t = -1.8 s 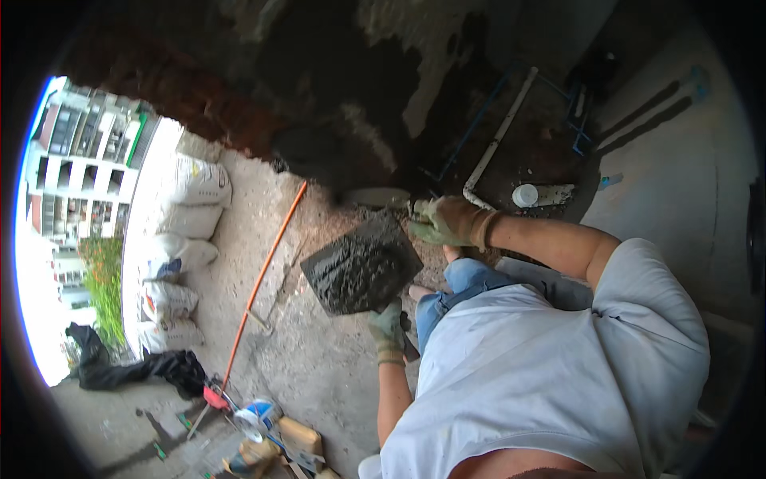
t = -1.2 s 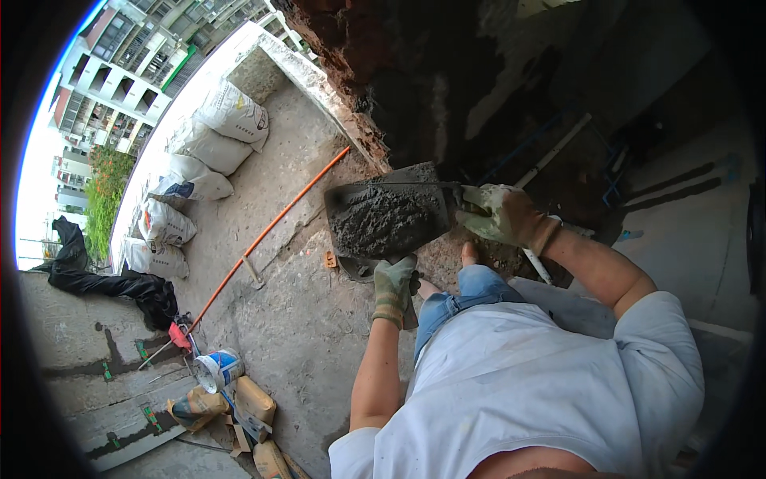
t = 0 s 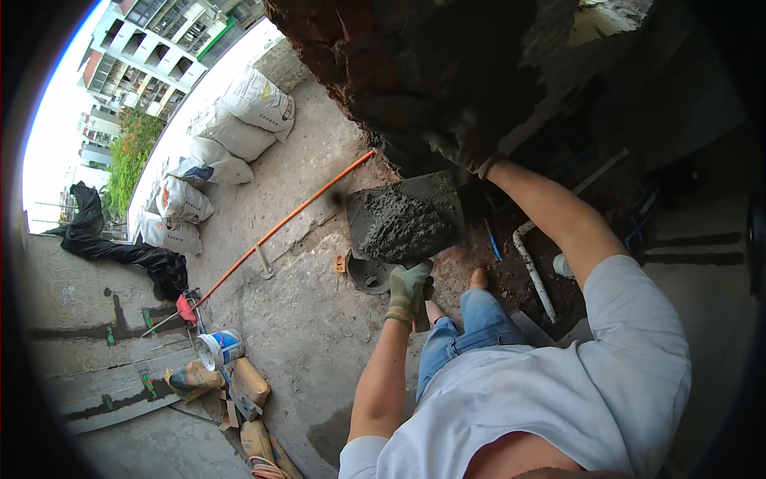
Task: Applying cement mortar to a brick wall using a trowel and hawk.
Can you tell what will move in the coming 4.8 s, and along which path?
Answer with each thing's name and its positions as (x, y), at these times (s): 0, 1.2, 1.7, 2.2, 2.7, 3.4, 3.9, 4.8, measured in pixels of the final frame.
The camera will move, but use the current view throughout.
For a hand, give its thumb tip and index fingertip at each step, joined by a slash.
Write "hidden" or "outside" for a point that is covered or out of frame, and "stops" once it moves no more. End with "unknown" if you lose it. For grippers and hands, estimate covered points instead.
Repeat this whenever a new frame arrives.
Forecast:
rectangular plastering hawk: (405, 219) (396, 219) (374, 234) (345, 225) (378, 240) (389, 216) (379, 231) (387, 242)
steel trowel with wooden handle: (413, 134) (440, 158) (374, 238) (403, 226) (405, 231) (390, 143) (440, 155) (431, 151)
left hand: (429, 263)/(424, 268) (414, 266)/(409, 269) (396, 277)/(392, 277) (370, 274)/(368, 277) (380, 290)/(377, 291) (395, 263)/(391, 265) (385, 280)/(381, 281) (408, 280)/(404, 287)
right hand: (430, 153)/(427, 140) (476, 195)/(489, 184) (397, 271)/(406, 260) (453, 259)/(450, 242) (432, 267)/(436, 251) (407, 177)/(425, 182) (474, 191)/(491, 183) (470, 160)/(474, 147)

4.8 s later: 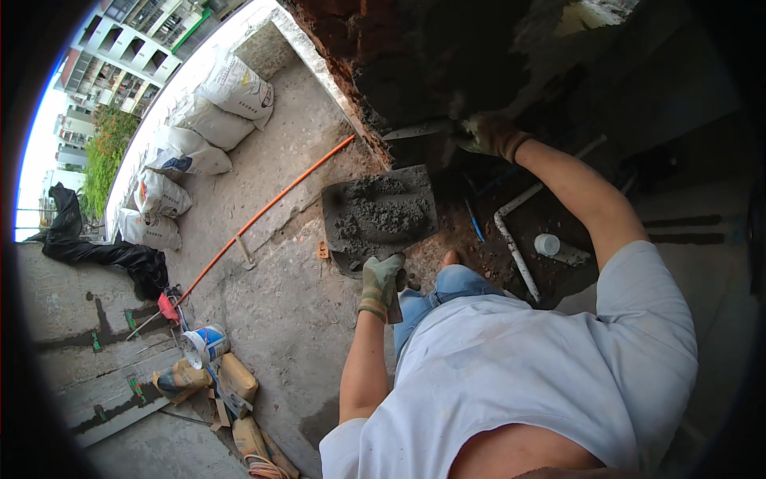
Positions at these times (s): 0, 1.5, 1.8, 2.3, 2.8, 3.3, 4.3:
rectangular plastering hawk: (381, 218) hidden (370, 203) (346, 210) (332, 199) (345, 202) (362, 191)
steel trowel with wooden handle: (424, 129) (400, 192) (392, 198) (389, 203) (355, 238) (357, 212) (387, 193)
right hand: (462, 138)/(466, 126) (423, 222)/(440, 220) (411, 228)/(429, 228) (390, 247)/(405, 251) (380, 269)/(394, 253) (365, 249)/(378, 243) (401, 246)/(413, 232)

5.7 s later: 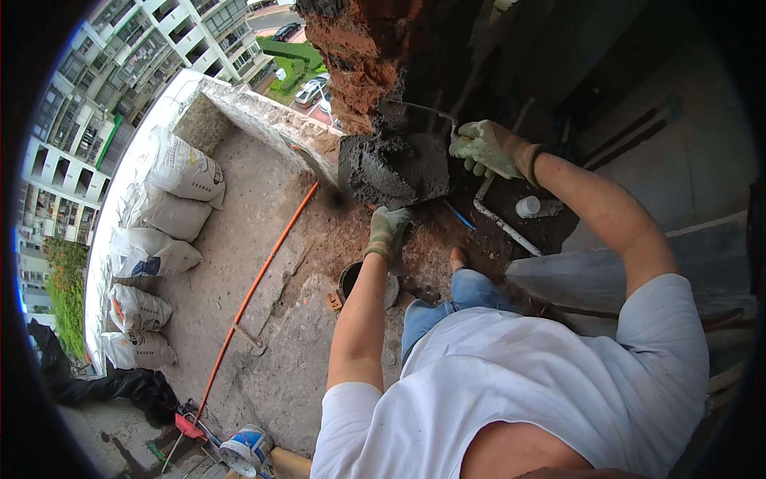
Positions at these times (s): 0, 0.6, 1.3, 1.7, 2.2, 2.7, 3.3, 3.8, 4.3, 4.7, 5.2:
rectangular plastering hawk: (393, 170) (387, 174) (387, 175) (387, 176) (390, 176) (397, 184) (412, 187) (414, 210) (394, 225) (384, 200) (389, 208)
steel trowel with wooden handle: (421, 110) (431, 82) (420, 114) (429, 81) (443, 68) (406, 106) (436, 149) (422, 188) (407, 214) (420, 177) (426, 199)
left hand: (407, 211)/(404, 212) (407, 215)/(402, 217) (414, 213)/(406, 217) (417, 212)/(410, 217) (420, 213)/(413, 218) (428, 222)/(422, 226) (442, 223)/(437, 225) (429, 252)/(425, 252) (410, 269)/(404, 268) (396, 253)/(395, 253) (400, 262)/(399, 261)
right hand: (451, 156)/(459, 159) (467, 109)/(471, 118) (458, 121)/(459, 117) (470, 84)/(472, 82) (479, 70)/(470, 68) (443, 107)/(437, 96) (472, 149)/(476, 153) (456, 209)/(463, 210) (443, 239)/(446, 226) (462, 213)/(464, 203) (452, 228)/(456, 224)

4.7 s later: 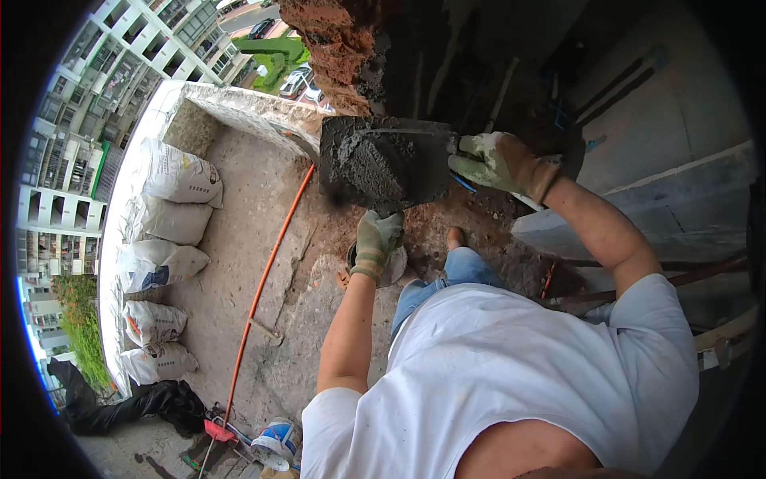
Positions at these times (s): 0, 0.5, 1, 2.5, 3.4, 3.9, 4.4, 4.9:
rectangular plastering hawk: (383, 163) (389, 170) (405, 203) (373, 202) (379, 190) (374, 196) (364, 213) (356, 225)
steel trowel with wooden handle: (415, 133) (424, 154) (382, 142) (348, 77) (403, 57) (394, 73) (380, 109) (383, 87)
left hand: (401, 213)/(400, 213) (406, 222)/(405, 221) (411, 252)/(408, 252) (395, 247)/(391, 250) (409, 229)/(400, 233) (403, 235)/(396, 238) (391, 252)/(385, 257) (384, 260)/(383, 267)
right hand: (460, 163)/(462, 154) (452, 178)/(456, 175) (413, 169)/(420, 156) (375, 104)/(387, 106) (445, 66)/(455, 72) (415, 105)/(430, 114) (401, 140)/(411, 131) (396, 119)/(407, 123)

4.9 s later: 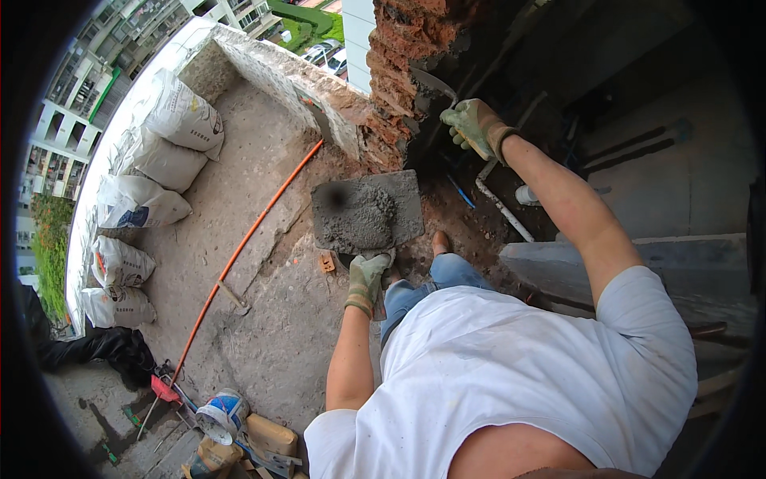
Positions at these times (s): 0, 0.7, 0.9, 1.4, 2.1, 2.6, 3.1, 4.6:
rectangular plastering hawk: (367, 212) (375, 207) (374, 207) (412, 192) (431, 141) (438, 145) (446, 131) (446, 140)
steel trowel with wooden handle: (436, 84) (447, 80) (453, 109) (456, 80) (474, 172) (493, 140) (500, 119) (479, 132)
left hand: (387, 255)/(384, 261) (393, 251)/(392, 254) (395, 251)/(393, 253) (437, 233)/(435, 239) (462, 187)/(455, 190) (454, 203)/(450, 208) (463, 185)/(456, 188) (477, 180)/(475, 186)
right hand: (441, 118)/(448, 126) (464, 115)/(467, 117) (480, 128)/(490, 124) (493, 80)/(497, 74) (507, 180)/(512, 173) (524, 161)/(530, 151) (535, 136)/(538, 126) (516, 142)/(517, 134)

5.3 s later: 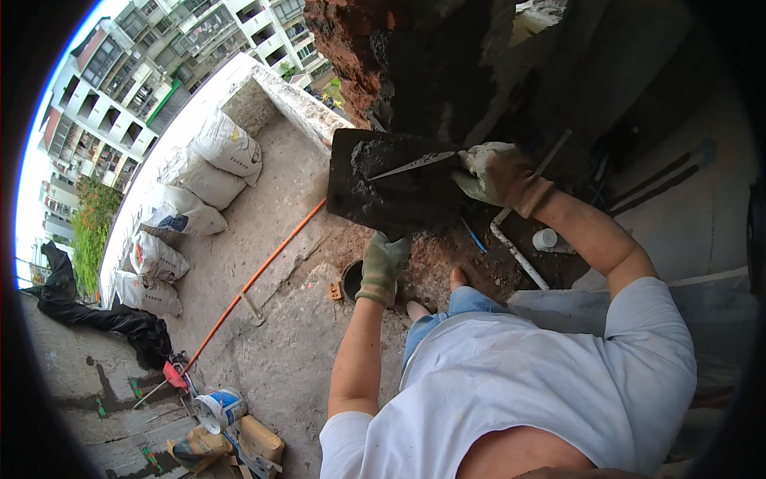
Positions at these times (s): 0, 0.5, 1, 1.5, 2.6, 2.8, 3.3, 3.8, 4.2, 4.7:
rectangular plastering hawk: (395, 182) (407, 199) (402, 200) (403, 201) (399, 202) (398, 200) (409, 190) (395, 198) (407, 210) (426, 215)
steel trowel with wooden handle: (419, 164) (391, 58) (402, 77) (419, 31) (426, 88) (437, 69) (434, 119) (392, 191) (397, 182) (418, 172)
left hand: (410, 234)/(405, 233) (426, 245)/(425, 253) (423, 245)/(420, 249) (423, 247)/(421, 252) (430, 242)/(428, 248) (428, 240)/(427, 247) (433, 234)/(428, 239) (425, 229)/(422, 240) (427, 252)/(422, 255) (424, 255)/(417, 255)
right hand: (458, 175)/(465, 162) (402, 91)/(403, 100) (422, 106)/(438, 121) (443, 66)/(455, 78) (450, 97)/(448, 97) (460, 75)/(460, 71) (475, 144)/(480, 141) (427, 220)/(434, 214) (441, 202)/(444, 191) (454, 192)/(461, 186)

